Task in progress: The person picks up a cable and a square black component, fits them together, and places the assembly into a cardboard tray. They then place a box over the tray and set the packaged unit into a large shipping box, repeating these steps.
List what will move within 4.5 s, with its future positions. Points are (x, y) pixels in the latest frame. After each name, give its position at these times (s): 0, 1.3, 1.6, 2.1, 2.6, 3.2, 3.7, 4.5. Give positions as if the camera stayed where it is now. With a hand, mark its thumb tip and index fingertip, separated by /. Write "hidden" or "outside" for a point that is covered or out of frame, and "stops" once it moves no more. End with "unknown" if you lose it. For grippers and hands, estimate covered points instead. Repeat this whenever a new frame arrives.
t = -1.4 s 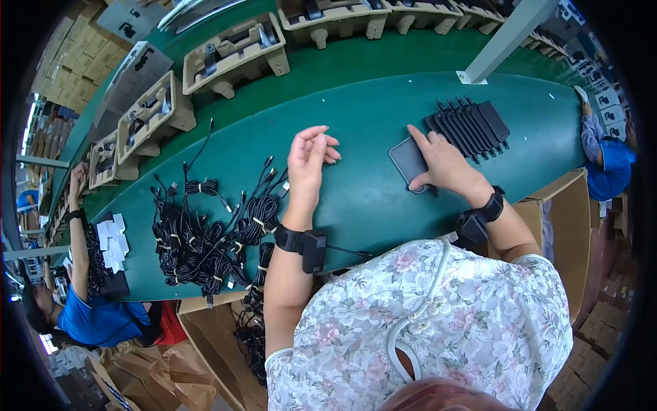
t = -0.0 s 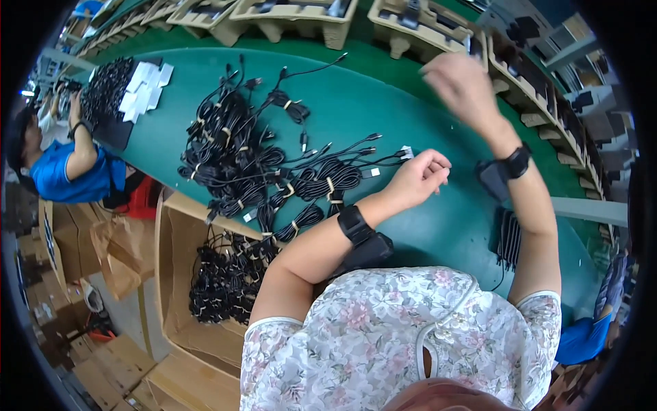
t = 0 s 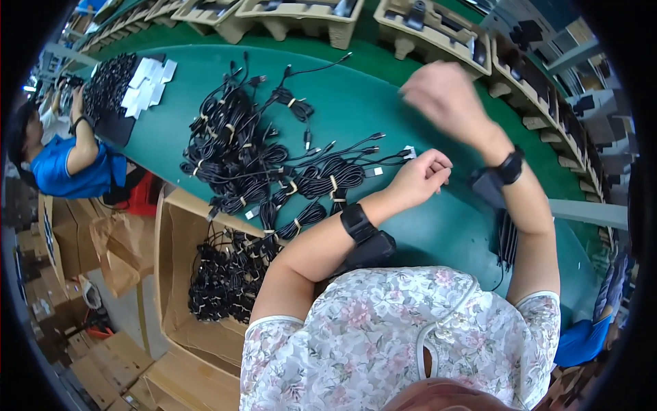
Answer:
coiled black cable: (335, 178) (452, 143) (543, 76) (537, 63) (522, 62) (524, 66) (524, 66) (525, 81)
left hand: (451, 175)/(452, 167) (444, 151)/(444, 140) (444, 165)/(446, 153) unknown
right hand: (427, 99)/(426, 89) (457, 154)/(458, 125) (536, 78)/(545, 70) (531, 60)/(535, 65) (519, 62)/(521, 62) (522, 62)/(526, 61) (528, 70)/(528, 66) (529, 81)/(528, 80)

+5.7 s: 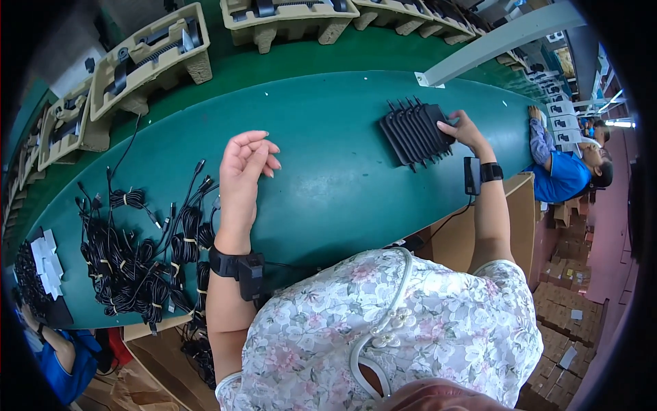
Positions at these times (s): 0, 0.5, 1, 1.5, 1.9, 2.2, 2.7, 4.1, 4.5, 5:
square black pad: (439, 125) (397, 124) outside outside stops
stack of square black pads: (413, 135) (351, 166) stops
coiled black cable: (205, 236) (205, 236) (205, 236) (205, 236) (202, 249) (210, 243) (215, 200) (267, 116) (295, 51) outside
left hand: (264, 146)/(265, 135) (265, 143)/(265, 132) (272, 147)/(271, 137) (297, 146)/(294, 134) (312, 178)/(306, 152) (324, 172)/(324, 148) (324, 163)/(319, 134) (257, 131)/(277, 117) (285, 151)/(299, 158) (238, 143)/(241, 133)
right hand: (438, 123)/(450, 120) (401, 116)/(411, 113) outside (245, 37)/(234, 27) (217, 245)/(205, 252) (232, 246)/(224, 249) (234, 209)/(213, 205) (264, 115)/(264, 105) (272, 168)/(242, 143) outside

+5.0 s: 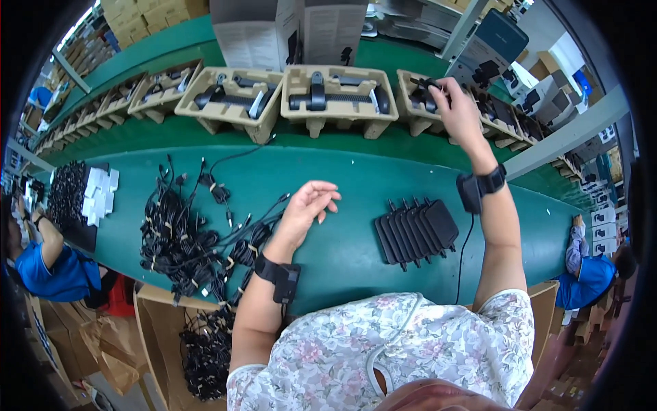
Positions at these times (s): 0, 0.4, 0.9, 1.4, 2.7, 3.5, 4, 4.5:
square black pad: (439, 223) (439, 223) (439, 223) (439, 223) (439, 223) (439, 223) (413, 214) (399, 93)
coiled black cable: (429, 94) (424, 88) (417, 89) (420, 85) hidden (429, 87) (434, 80) hidden
left hand: (328, 194)/(333, 188) (321, 195)/(324, 190) (319, 195)/(323, 191) (318, 198)/(321, 194) (303, 200)/(306, 192) (300, 195)/(304, 189) stops
right hand: (431, 93)/(434, 88) (423, 81)/(428, 78) (418, 79)/(424, 79) (422, 79)/(427, 78) (413, 88)/(417, 81) (437, 111)/(435, 98) (411, 217)/(430, 185) (421, 66)/(425, 62)

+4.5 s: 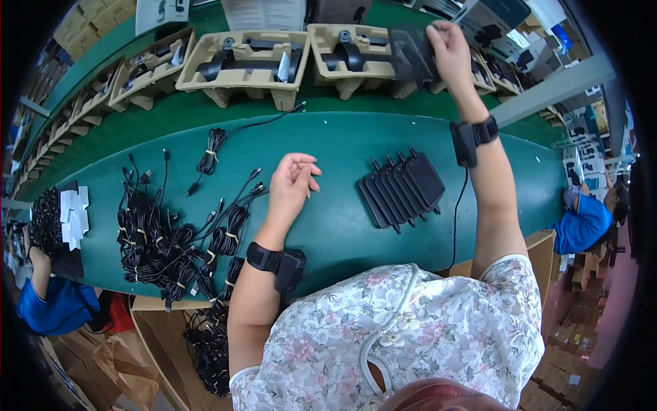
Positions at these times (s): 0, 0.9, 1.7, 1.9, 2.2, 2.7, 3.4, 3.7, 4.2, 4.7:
square black pad: (413, 53) (444, 58) stops
coiled black cable: (211, 152) (205, 166) (323, 111) (318, 128) (312, 147) (358, 84) (393, 48) (395, 50) hidden hidden
left hand: (309, 167)/(313, 161) (327, 172)/(328, 163) (305, 144)/(334, 154) (319, 154)/(343, 182) (295, 146)/(312, 155) (311, 160)/(311, 145) (319, 168)/(323, 155) (322, 169)/(325, 156) (325, 167)/(329, 157) (325, 166)/(331, 156)
right hand: (428, 30)/(430, 28) (226, 145)/(212, 141) (327, 75)/(298, 99) (334, 84)/(295, 103) (320, 140)/(304, 140) (360, 94)/(351, 76) (408, 46)/(399, 32) (411, 52)/(403, 43) (400, 48)/(403, 50) (397, 48)/(399, 45)

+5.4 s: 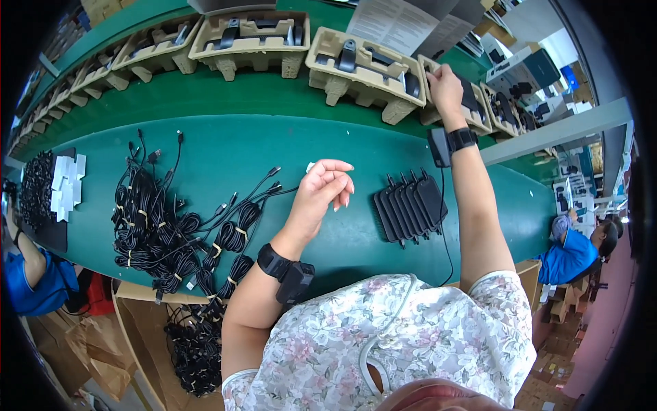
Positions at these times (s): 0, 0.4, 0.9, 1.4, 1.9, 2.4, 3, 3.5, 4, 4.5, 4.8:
square black pad: (431, 200) (431, 200) (431, 200) (425, 195) (423, 186) (444, 101) (425, 76) (437, 95) stops
coiled black cable: (232, 237) (232, 237) (232, 237) (232, 237) (232, 237) (232, 237) (232, 237) (224, 236) (258, 184) (350, 139) (347, 160)
right hand: (427, 71)/(433, 75) (442, 99)/(438, 94) (449, 104)/(441, 89) (421, 225)/(421, 179) (430, 211)/(424, 184) (461, 96)/(463, 76) (421, 70)/(420, 56) (239, 244)/(221, 234) (262, 189)/(265, 184) (354, 138)/(347, 135) (354, 167)/(341, 148)

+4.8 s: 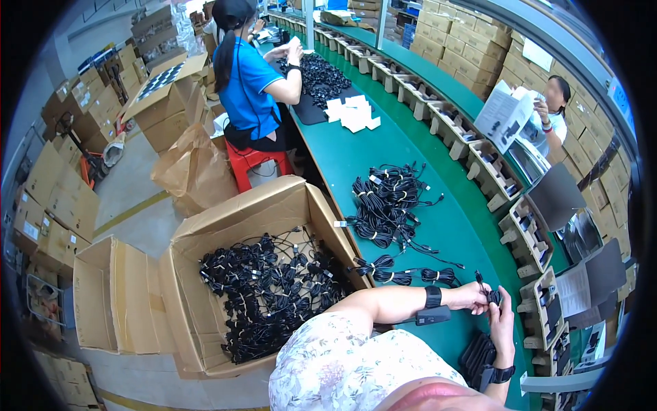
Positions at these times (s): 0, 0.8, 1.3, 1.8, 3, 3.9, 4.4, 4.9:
square black pad: (499, 362) (499, 362) (499, 362) (499, 362) (499, 362) (502, 348) (551, 277) (554, 275)
coiled black cable: (494, 299) (536, 302) (574, 294) (562, 300) hidden (551, 312) hidden hidden
left hand: (489, 300)/(491, 299) (485, 295)/(483, 297) (481, 301)/(481, 302) (480, 303)/(480, 304) (477, 306)/(479, 305) (476, 306)/(477, 306) (474, 309)/(475, 309) (474, 313)/(477, 312)
right hand: (494, 305)/(498, 290) (531, 310)/(541, 297) (572, 295)/(578, 291) (564, 299)/(566, 298) (553, 300)/(554, 301) (496, 349)/(509, 349) (558, 273)/(554, 284) (559, 275)/(565, 277)

